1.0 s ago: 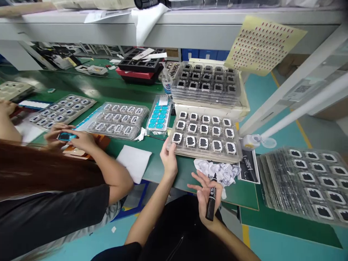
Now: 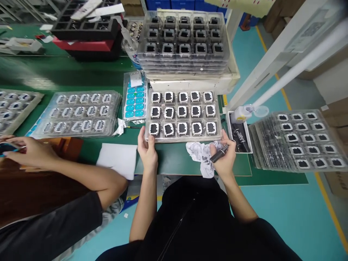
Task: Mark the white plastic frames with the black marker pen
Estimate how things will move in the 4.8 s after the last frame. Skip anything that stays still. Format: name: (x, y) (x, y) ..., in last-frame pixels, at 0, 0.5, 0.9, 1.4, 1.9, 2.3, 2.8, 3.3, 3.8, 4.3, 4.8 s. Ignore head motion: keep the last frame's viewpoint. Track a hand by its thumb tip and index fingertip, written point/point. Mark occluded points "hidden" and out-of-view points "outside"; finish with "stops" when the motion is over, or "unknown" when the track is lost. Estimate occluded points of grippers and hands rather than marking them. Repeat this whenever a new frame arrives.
black marker pen: (219, 154) (202, 163) (213, 155) (213, 158) (211, 173) (214, 176) (210, 170) (209, 168) stops
white plastic frame: (154, 129) (155, 131) (155, 131) (155, 131) (155, 131) (153, 133) (187, 154) (189, 155) stops
crumpled stained white cloth: (203, 155) (213, 150) (219, 146) (218, 147) stops
left hand: (151, 136)/(143, 126) (153, 135)/(146, 127) (155, 138)/(146, 128) (154, 137)/(146, 128) (161, 133)/(155, 128) (163, 136)/(152, 128) (194, 160)/(186, 149) (194, 159)/(189, 151) stops
right hand: (211, 146)/(220, 144) (200, 158)/(196, 157) (217, 154)/(207, 145) (208, 151)/(207, 147) (201, 162)/(202, 162) (202, 167)/(200, 158) (197, 161)/(201, 156) (193, 158)/(197, 161) (194, 158)/(195, 160) stops

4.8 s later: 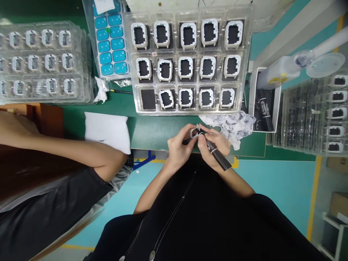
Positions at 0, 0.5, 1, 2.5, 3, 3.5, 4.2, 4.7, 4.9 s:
black marker pen: (215, 152) (215, 151) (215, 150) (223, 152) (228, 154) (227, 154) (227, 153) (219, 150) (219, 150)
white plastic frame: (195, 132) (195, 133) (195, 133) (194, 134) (148, 99) stops
white plastic frame: (166, 99) (166, 99) (166, 99) (166, 99) (166, 99) (167, 98) (189, 134) (194, 136) (195, 135)
left hand: (197, 136)/(196, 128) (197, 136)/(197, 129) (198, 136)/(196, 129) (203, 141)/(194, 127) (157, 109)/(143, 87) (174, 104)/(165, 91) (198, 141)/(190, 127) (196, 141)/(197, 127) (196, 140)/(197, 128)
right hand: (200, 136)/(200, 140) (200, 136)/(199, 139) (200, 136)/(199, 139) (205, 140)/(209, 142) (212, 140)/(218, 141) (212, 139)/(217, 142) (213, 139)/(219, 141) (201, 137)/(205, 140) (200, 136)/(203, 140)

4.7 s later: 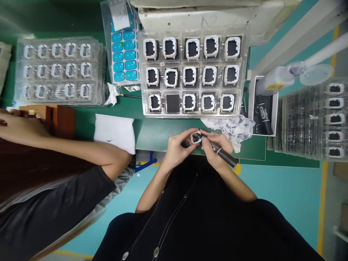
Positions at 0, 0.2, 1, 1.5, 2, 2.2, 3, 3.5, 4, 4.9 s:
black marker pen: (220, 151) (219, 151) (219, 151) (216, 152) (218, 153) (218, 152) (222, 152) (225, 157) (229, 159) (227, 156)
white plastic frame: (196, 138) (196, 137) (197, 138) (196, 138) (196, 139) (196, 138) (195, 138) (194, 138) (177, 122) hidden
left hand: (198, 143)/(198, 129) (198, 142)/(198, 130) (197, 142)/(200, 131) (197, 142)/(199, 130) (197, 143)/(199, 131) (197, 143)/(198, 131) (200, 145)/(197, 130) (200, 147)/(196, 129) (183, 131)/(177, 110) (191, 110)/(191, 96)
right hand: (202, 138)/(206, 141) (202, 138)/(205, 142) (202, 138)/(203, 142) (201, 138)/(201, 144) (201, 138)/(202, 143) (201, 139)/(202, 144) (201, 140)/(206, 144) (207, 145)/(210, 145) (212, 147)/(217, 146) (212, 144)/(216, 145)

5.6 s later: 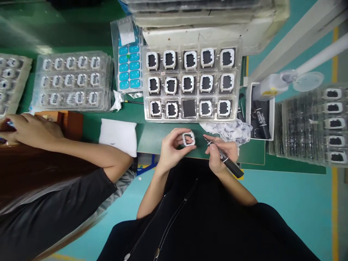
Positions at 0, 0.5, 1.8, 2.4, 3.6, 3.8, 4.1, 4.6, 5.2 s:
black marker pen: (225, 157) (215, 156) (213, 156) (213, 155) (216, 160) (214, 157) (210, 157) (213, 158) (225, 155)
white plastic frame: (189, 138) (193, 140) (193, 141) (193, 140) (191, 141) (193, 140) (194, 140) (194, 140) (188, 109)
left hand: (198, 148)/(190, 132) (197, 143)/(196, 135) (197, 143)/(196, 135) (197, 144)/(196, 135) (197, 147)/(195, 134) (198, 146)/(196, 135) (196, 145)/(197, 135) (198, 146)/(197, 135) (193, 114)/(193, 100)
right hand: (211, 146)/(216, 148) (199, 142)/(200, 146) (198, 142)/(198, 146) (197, 143)/(198, 147) (200, 149)/(204, 151) (198, 144)/(200, 148) (197, 145)/(197, 148) (199, 145)/(201, 147) (212, 141)/(215, 145)

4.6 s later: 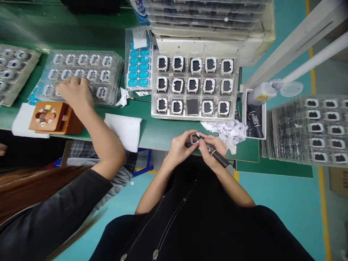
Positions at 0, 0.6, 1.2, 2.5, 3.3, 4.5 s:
black marker pen: (214, 152) (224, 150) (225, 150) (219, 148) stops
white plastic frame: (195, 138) (192, 107) hidden (192, 107) stops
white plastic frame: (208, 108) (208, 108) (207, 108) (198, 137) stops
left hand: (199, 143)/(198, 132) (196, 112)/(197, 99) (207, 114)/(211, 103) (198, 141)/(200, 132) stops
right hand: (200, 140)/(202, 143) (212, 137)/(215, 141) (212, 137)/(215, 140) (203, 138)/(207, 140) stops

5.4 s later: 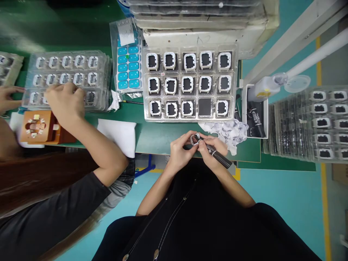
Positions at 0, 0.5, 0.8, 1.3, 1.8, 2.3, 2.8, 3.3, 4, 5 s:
black marker pen: (215, 154) (221, 155) (222, 154) (230, 150) (229, 149) (228, 149) (231, 151) (219, 152) stops
white plastic frame: (195, 139) (193, 138) (194, 138) (201, 139) (207, 108) stops
white plastic frame: (222, 108) (222, 108) (222, 108) (222, 108) (222, 108) (222, 109) (196, 141) (197, 138) stops
left hand: (198, 143)/(197, 133) (200, 146)/(195, 132) (201, 145)/(195, 133) (209, 147)/(200, 128) (209, 112)/(215, 98) (219, 112)/(225, 103) (201, 151)/(198, 133) (200, 141)/(200, 132) stops
right hand: (200, 141)/(200, 145) (204, 143)/(209, 146) (206, 143)/(210, 145) (218, 137)/(221, 142) (216, 136)/(217, 140) (216, 135)/(218, 141) (219, 137)/(221, 142) (204, 139)/(206, 143) stops

